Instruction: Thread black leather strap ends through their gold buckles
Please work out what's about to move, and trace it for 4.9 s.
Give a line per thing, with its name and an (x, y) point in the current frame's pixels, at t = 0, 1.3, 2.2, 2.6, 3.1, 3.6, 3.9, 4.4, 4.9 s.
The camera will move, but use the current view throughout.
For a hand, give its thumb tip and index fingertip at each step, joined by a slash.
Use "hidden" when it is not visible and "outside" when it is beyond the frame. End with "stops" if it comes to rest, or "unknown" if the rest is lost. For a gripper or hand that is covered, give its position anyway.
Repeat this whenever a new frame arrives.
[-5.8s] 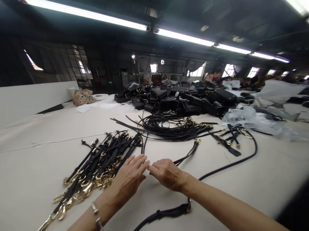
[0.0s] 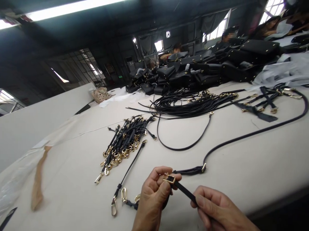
long black leather strap: (188, 194) (238, 192) (207, 186) (209, 188) (200, 219) (194, 194) (194, 201) (184, 201) (184, 221)
short black strap with gold buckle and clasp: (163, 192) outside outside outside outside (156, 223) (148, 219) (146, 212) (147, 216)
left hand: (173, 179)/(171, 173) (238, 216)/outside (197, 192)/(201, 190) (198, 196)/(199, 186) (204, 207)/(202, 190) (192, 194)/(191, 178) (189, 198)/(190, 193) (178, 196)/(174, 189) (185, 208)/(178, 196)
right hand: (193, 192)/(194, 211) (238, 147)/(213, 148) (205, 180)/(200, 184) (206, 185)/(200, 187) (208, 213)/(198, 209) (188, 180)/(180, 179) (181, 169)/(173, 164) (181, 173)/(197, 188) (175, 195)/(192, 213)

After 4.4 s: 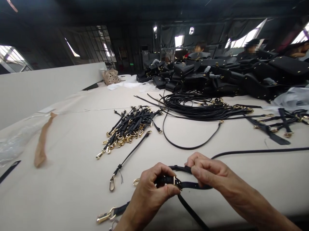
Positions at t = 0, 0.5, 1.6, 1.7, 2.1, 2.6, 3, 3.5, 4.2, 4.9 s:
long black leather strap: (186, 194) (183, 211) (183, 212) (181, 216) (187, 209) (182, 211) (179, 210) (179, 213) (178, 218) (187, 190)
short black strap with gold buckle and clasp: (145, 194) (147, 198) (148, 203) (148, 203) (148, 201) (151, 198) (149, 197) (150, 197) (146, 202) (148, 198)
left hand: (179, 188)/(175, 182) (185, 200)/(179, 188) (181, 208)/(175, 197) (178, 206)/(172, 197) (183, 204)/(176, 199) (181, 201)/(177, 197) (182, 198)/(174, 191) (184, 202)/(173, 192) (182, 205)/(171, 196) (167, 196)/(156, 202)
right hand: (190, 168)/(201, 186) (180, 187)/(192, 207) (179, 196)/(192, 208) (180, 195)/(192, 206) (178, 191)/(189, 205) (181, 190)/(190, 198) (178, 186)/(184, 197) (182, 186)/(187, 196) (178, 190)/(185, 201) (174, 198)/(178, 195)

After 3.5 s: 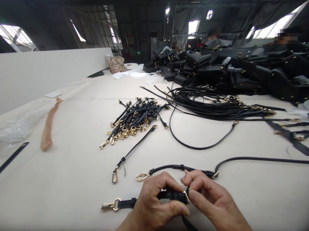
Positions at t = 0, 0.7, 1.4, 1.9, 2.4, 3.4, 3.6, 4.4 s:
long black leather strap: (186, 219) (186, 226) (197, 196) (195, 191) (203, 195) (177, 202) (187, 185) (189, 204)
short black strap with gold buckle and clasp: (154, 197) (151, 202) (152, 198) (156, 207) (147, 186) (161, 192) (166, 190) (175, 199)
left hand: (194, 212)/(180, 195) (191, 213)/(179, 200) (174, 199)/(161, 204) (171, 192)/(166, 210) (140, 184)/(133, 204) (177, 210)/(170, 196) (167, 204)/(170, 194) (199, 214)/(198, 211)
right hand: (191, 191)/(195, 200) (188, 195)/(193, 207) (182, 202)/(187, 200) (183, 210)/(182, 195) (210, 193)/(206, 199) (182, 194)/(178, 223) (192, 178)/(187, 203) (191, 207)/(197, 226)

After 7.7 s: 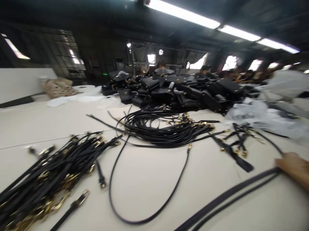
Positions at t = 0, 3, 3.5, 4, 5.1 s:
long black leather strap: (133, 223) hidden outside hidden outside
short black strap with gold buckle and clasp: (65, 216) (65, 216) (81, 206) outside outside

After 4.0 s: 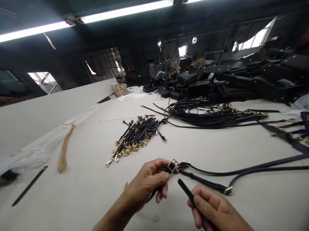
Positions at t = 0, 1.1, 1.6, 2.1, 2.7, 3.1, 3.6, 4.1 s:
long black leather strap: hidden (197, 215) (189, 216) (191, 215) (193, 215) (217, 225) (210, 211) (214, 216)
short black strap with gold buckle and clasp: (155, 186) (157, 213) (155, 217) (168, 206) (183, 215) outside (197, 226) outside
left hand: (173, 173)/(175, 171) (178, 201)/(178, 196) (186, 201)/(182, 185) (186, 202)/(186, 185) (202, 226)/(199, 221) outside/(219, 230) outside (216, 218)/(212, 227)

